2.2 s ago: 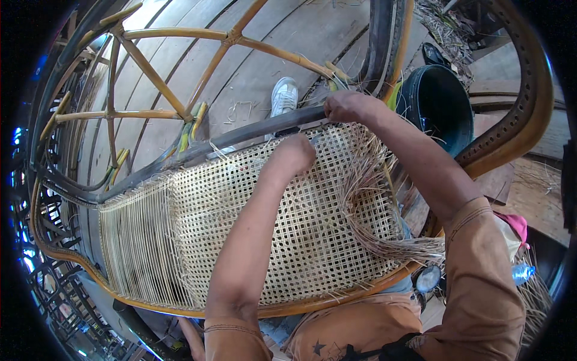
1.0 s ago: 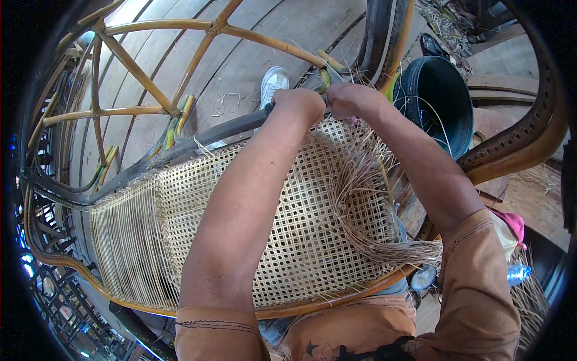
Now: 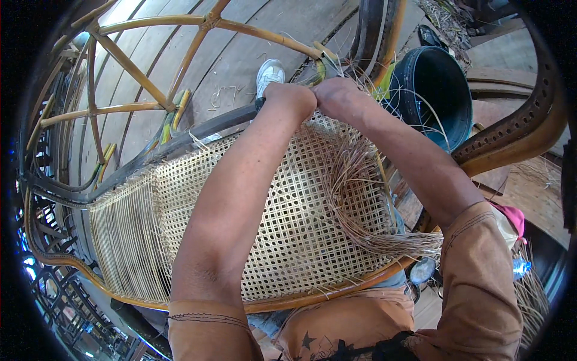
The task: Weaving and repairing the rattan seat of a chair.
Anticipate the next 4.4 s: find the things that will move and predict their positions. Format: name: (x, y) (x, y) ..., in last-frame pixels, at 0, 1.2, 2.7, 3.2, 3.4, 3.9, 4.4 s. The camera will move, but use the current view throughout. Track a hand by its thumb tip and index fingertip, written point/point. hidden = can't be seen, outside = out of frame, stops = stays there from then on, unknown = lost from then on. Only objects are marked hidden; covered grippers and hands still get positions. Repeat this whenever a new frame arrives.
small knife with dark handle: (261, 104) (292, 106) (244, 121) (249, 130) (251, 133) (237, 153) (240, 164)
single thin rattan strand: hidden (303, 107) (315, 107) (319, 106) (314, 111) (286, 125) (270, 146)
left hand: (294, 113)/(297, 105) (296, 112)/(289, 121) (288, 122)/(285, 119) (291, 123)/(292, 120) (295, 124)/(291, 125) (264, 140)/(250, 145) (250, 161)/(232, 179)
right hand: (321, 101)/(319, 101) (312, 99)/(308, 91) (327, 106)/(330, 104) (328, 105)/(330, 103) (326, 104)/(331, 100) (324, 110)/(313, 102) (279, 119)/(279, 120)

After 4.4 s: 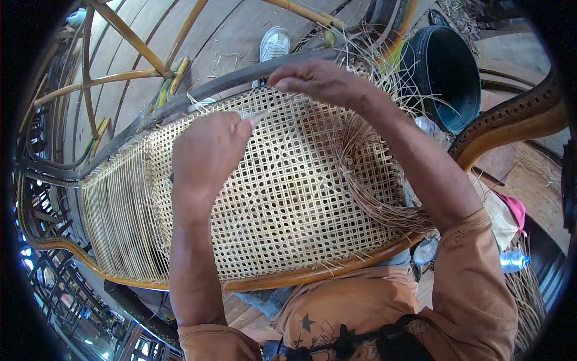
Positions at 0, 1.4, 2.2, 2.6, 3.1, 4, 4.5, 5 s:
small knife with dark handle: (242, 125) (243, 98) (235, 128) (262, 108) (240, 159) (222, 194) (279, 113) (241, 102)
single thin rattan strand: (275, 106) (316, 79) (288, 93) (309, 81) (286, 114) (252, 132) (308, 87) (320, 77)
left hand: (253, 120)/(232, 141) (301, 89)/(290, 89) (239, 132)/(231, 145) (271, 114)/(277, 116) (254, 162)/(251, 172) (223, 151)/(235, 165) (293, 101)/(291, 109) (281, 98)/(281, 93)
right hand: (287, 80)/(286, 81) (333, 83)/(329, 82) (333, 57)/(328, 55) (333, 61)/(331, 60) (347, 35)/(344, 32) (279, 112)/(277, 107) (318, 85)/(321, 82) (333, 86)/(336, 85)

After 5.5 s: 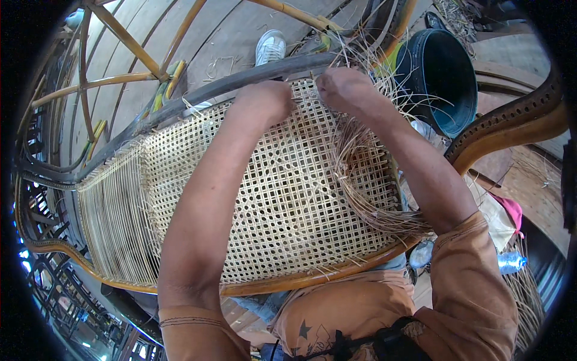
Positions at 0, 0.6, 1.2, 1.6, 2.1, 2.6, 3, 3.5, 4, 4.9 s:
small knife with dark handle: (294, 102) (275, 106) (233, 116) (232, 128) (240, 147) (222, 123) (228, 124) (226, 132) (213, 133) (256, 153)
single thin rattan strand: (315, 83) (293, 100) (312, 85) (298, 99) (267, 130) (307, 101) (310, 99) (312, 81) (289, 90) (300, 100)
left hand: (282, 107)/(280, 103) (269, 106)/(252, 114) (282, 112)/(278, 108) (285, 112)/(275, 111) (245, 142)/(227, 156) (271, 117)/(269, 115) (275, 122)/(274, 119) (277, 123)/(275, 124) (265, 122)/(262, 117) (271, 128)/(279, 132)
right hand: (327, 90)/(326, 90) (295, 99)/(302, 98) (321, 97)/(322, 96) (309, 100)/(305, 96) (275, 107)/(279, 106) (312, 106)/(315, 103) (314, 105)/(317, 101) (312, 103)/(312, 100) (305, 101)/(294, 95) (313, 83)/(315, 74)

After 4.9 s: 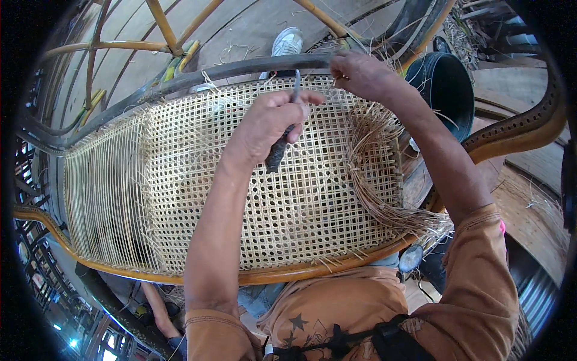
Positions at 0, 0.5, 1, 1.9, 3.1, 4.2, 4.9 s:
small knife with dark handle: (285, 131) (218, 185) (214, 192) (172, 276) (180, 282) (275, 125) (247, 103)
single thin rattan strand: (328, 92) (287, 131) (240, 176) (187, 257) (193, 264) (285, 98) (328, 95)
left hand: (306, 109)/(310, 115) (241, 177)/(237, 183) (226, 204)/(224, 208) (183, 280)/(182, 282) (185, 276)/(186, 280) (310, 100)/(311, 105) (287, 114)/(284, 114)
right hand: (338, 81)/(341, 73) (339, 86)/(333, 82) (253, 165)/(251, 164) (202, 246)/(200, 249) (214, 239)/(214, 238) (315, 94)/(320, 92) (332, 102)/(335, 98)

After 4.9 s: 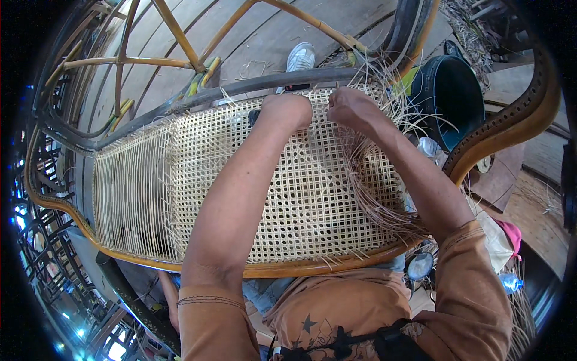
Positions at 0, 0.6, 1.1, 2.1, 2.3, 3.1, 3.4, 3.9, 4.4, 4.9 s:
small knife with dark handle: (255, 117) (252, 136) (284, 130) (249, 145) (250, 141) (235, 133) (214, 159) (252, 156) (252, 159) (240, 137)
single thin rattan strand: (328, 106) (320, 119) (311, 121) (320, 122) (322, 116) (302, 123) (294, 128) (301, 133) (271, 147) (313, 129)
left hand: (291, 126)/(289, 126) (305, 126)/(293, 128) (285, 129)/(272, 133) (292, 133)/(290, 135) (290, 132)/(290, 133) (281, 129)/(278, 124) (268, 134)/(257, 138) (258, 152)/(244, 167) (253, 159)/(237, 170) (283, 134)/(281, 133)
right hand: (332, 113)/(335, 110) (324, 117)/(329, 114) (316, 119)/(325, 124) (326, 126)/(326, 125) (326, 122)/(328, 120) (322, 123)/(312, 119) (321, 123)/(314, 121) (333, 102)/(337, 100) (267, 141)/(271, 140) (319, 125)/(324, 126)

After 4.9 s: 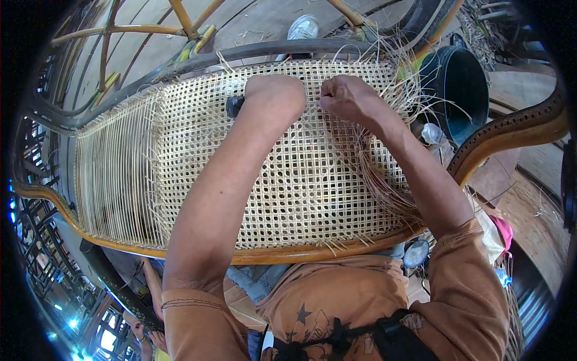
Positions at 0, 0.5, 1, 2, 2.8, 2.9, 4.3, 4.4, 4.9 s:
small knife with dark handle: (236, 106) (248, 103) (191, 141) (228, 116) (245, 108) (241, 111) (193, 178) (239, 132) (278, 129)
single thin rattan strand: (318, 102) (325, 97) (277, 118) (313, 107) (321, 109) (318, 107) (283, 121) (295, 103) (329, 92)
left hand: (286, 105)/(283, 104) (293, 108)/(291, 109) (271, 123)/(245, 126) (289, 113)/(274, 108) (290, 115)/(289, 112) (288, 117)/(287, 114) (247, 142)/(234, 148) (247, 134)/(236, 142) (298, 109)/(307, 112)
right hand: (326, 98)/(330, 100) (328, 103)/(331, 101) (282, 112)/(283, 115) (316, 111)/(316, 105) (322, 106)/(324, 108) (321, 106)/(323, 107) (331, 89)/(326, 85) (339, 90)/(337, 83) (343, 84)/(345, 79)

